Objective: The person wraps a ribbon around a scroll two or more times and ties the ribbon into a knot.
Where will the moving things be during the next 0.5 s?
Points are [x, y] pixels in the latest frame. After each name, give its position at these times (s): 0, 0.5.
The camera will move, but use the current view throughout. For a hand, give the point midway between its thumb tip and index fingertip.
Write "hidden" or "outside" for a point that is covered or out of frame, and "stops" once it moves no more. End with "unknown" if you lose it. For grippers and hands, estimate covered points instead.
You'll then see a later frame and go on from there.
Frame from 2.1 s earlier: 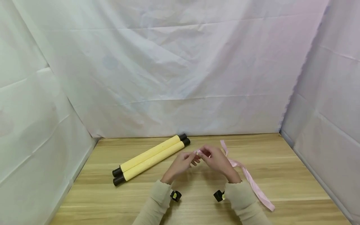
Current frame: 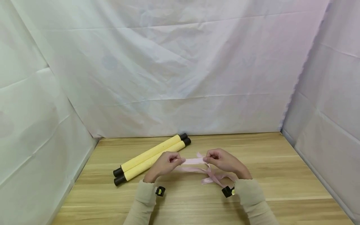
left hand: [182, 165] [172, 166]
right hand: [206, 164] [214, 162]

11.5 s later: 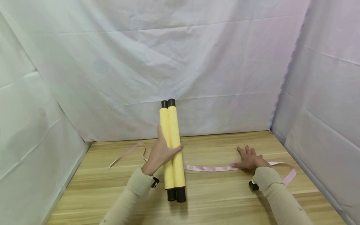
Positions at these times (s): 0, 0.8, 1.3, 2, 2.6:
yellow scroll with black end caps: hidden [189, 166] [191, 172] stops

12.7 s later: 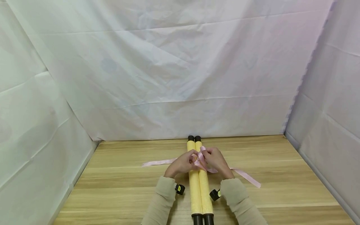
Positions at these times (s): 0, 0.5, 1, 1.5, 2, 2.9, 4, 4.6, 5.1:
left hand: [200, 164] [200, 164] [198, 160] [197, 161] [198, 159] [195, 163] [192, 158] [189, 157] [178, 163]

